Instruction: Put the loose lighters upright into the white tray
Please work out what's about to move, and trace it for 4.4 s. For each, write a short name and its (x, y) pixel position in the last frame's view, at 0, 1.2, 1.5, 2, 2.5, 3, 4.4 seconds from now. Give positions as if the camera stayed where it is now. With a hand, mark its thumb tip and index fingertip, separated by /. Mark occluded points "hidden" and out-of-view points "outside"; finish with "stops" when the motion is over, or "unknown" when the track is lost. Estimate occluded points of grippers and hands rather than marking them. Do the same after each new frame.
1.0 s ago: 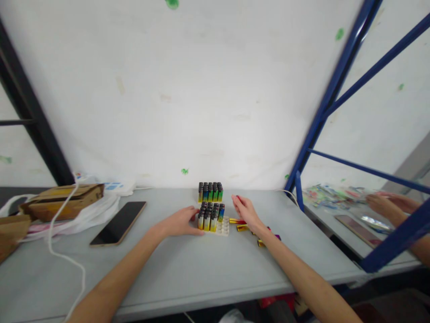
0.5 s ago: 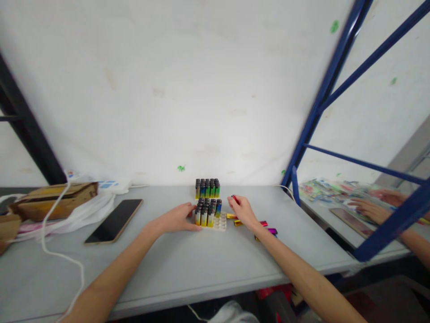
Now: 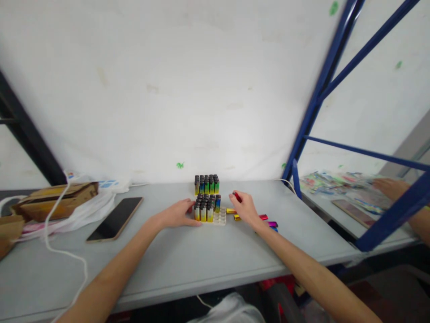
red and gold lighter: (237, 196) (218, 207) stops
red and gold lighter: (231, 211) (231, 211) (234, 211) (236, 190) (233, 195) (234, 201) (225, 204)
right hand: (229, 194)/(236, 203) (227, 198)/(229, 207) (236, 209)/(236, 206) (235, 191)/(234, 190) (227, 191)/(230, 200) (227, 199)/(233, 207) (219, 205)/(227, 213)

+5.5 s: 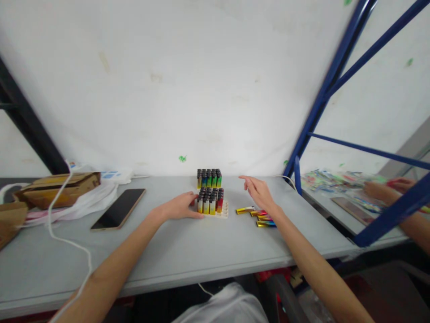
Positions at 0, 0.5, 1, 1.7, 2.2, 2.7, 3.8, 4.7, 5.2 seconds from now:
magenta and gold lighter: (265, 218) (265, 218) (265, 218) (265, 218) (249, 204) (237, 205) (236, 203) (235, 192) (241, 192)
silver and gold lighter: (245, 210) (245, 210) (234, 198) (230, 193) stops
right hand: (247, 180)/(239, 178) (261, 196)/(250, 192) (235, 203)/(232, 193) (253, 191)/(251, 191) (255, 206)/(255, 202) (251, 197)/(253, 196) (237, 205)/(232, 207) (241, 183)/(237, 187) (240, 183)/(235, 193)

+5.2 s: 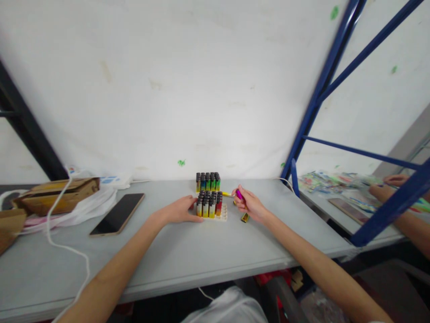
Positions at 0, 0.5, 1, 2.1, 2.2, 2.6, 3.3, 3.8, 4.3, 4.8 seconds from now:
magenta and gold lighter: (239, 195) (241, 201) (240, 201) (222, 207) (221, 209) stops
silver and gold lighter: (228, 195) (228, 195) (228, 195) (228, 195) (228, 195) (228, 195) (229, 195) (231, 193) (239, 198) (234, 196)
right hand: (239, 186)/(234, 196) (237, 192)/(238, 204) (237, 194)/(239, 203) (215, 211)/(221, 212) (215, 212)/(219, 212) (213, 212)/(222, 214) (232, 198)/(233, 199) (236, 194)/(238, 193) (235, 188)/(232, 186) (231, 188)/(228, 193)

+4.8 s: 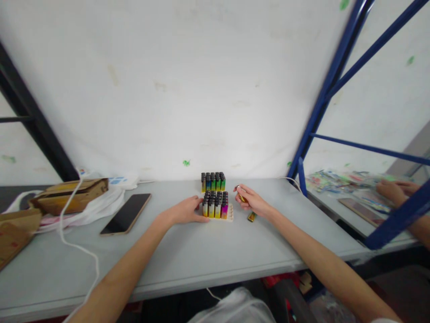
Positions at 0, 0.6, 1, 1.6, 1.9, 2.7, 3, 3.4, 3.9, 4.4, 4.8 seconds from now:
silver and gold lighter: (241, 196) (242, 193) (237, 203) (232, 201) stops
red and gold lighter: hidden hidden hidden hidden (244, 197) (246, 187) (248, 189) (246, 189) (248, 193) (240, 200) (233, 202)
right hand: (237, 188)/(234, 193) (237, 193)/(244, 201) (232, 195)/(235, 204) (227, 199)/(232, 204) (237, 195)/(234, 196) (242, 191)/(243, 181) (244, 183)/(242, 187) (242, 184)/(242, 191) (242, 191)/(248, 199) (236, 194)/(242, 202) (231, 200)/(237, 208)

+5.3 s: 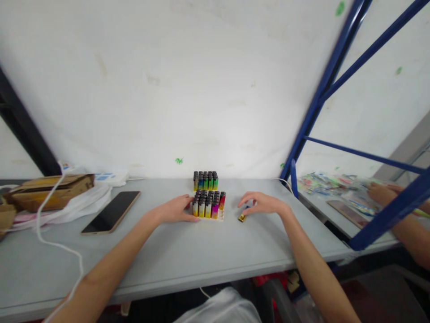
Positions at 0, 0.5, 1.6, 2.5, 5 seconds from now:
magenta and gold lighter: (214, 210) (214, 210) (214, 210) (214, 210) (213, 197)
blue and gold lighter: (244, 214) (243, 195) (243, 192) (231, 197) hidden
white tray of silver and mixed lighters: (208, 208) (208, 208) (208, 208) (208, 208) (205, 196)
left hand: (199, 220)/(196, 208) (199, 219)/(194, 209) (198, 219)/(194, 209) (198, 220)/(194, 209) (200, 171)/(205, 176)
right hand: (241, 212)/(238, 209) (244, 200)/(244, 197) (234, 190)/(240, 199) (226, 197)/(230, 204) (214, 170)/(206, 176)

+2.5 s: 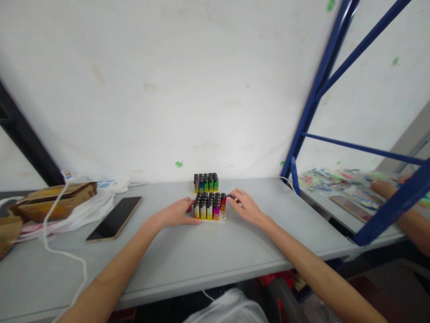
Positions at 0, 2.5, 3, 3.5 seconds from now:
magenta and gold lighter: (216, 212) (215, 199) (217, 202) (216, 204)
blue and gold lighter: (232, 198) hidden (222, 196) (222, 198)
white tray of silver and mixed lighters: (210, 211) (207, 198) (208, 201) (207, 204)
tray of green and blue lighters: (206, 183) (206, 183) (206, 183) (220, 190)
left hand: (201, 223)/(197, 212) (201, 174)/(206, 178) (190, 175)/(199, 181) (195, 178)/(197, 179)
right hand: (228, 198)/(232, 205) (214, 172)/(207, 179) (200, 173)/(202, 173) (208, 178)/(211, 180)

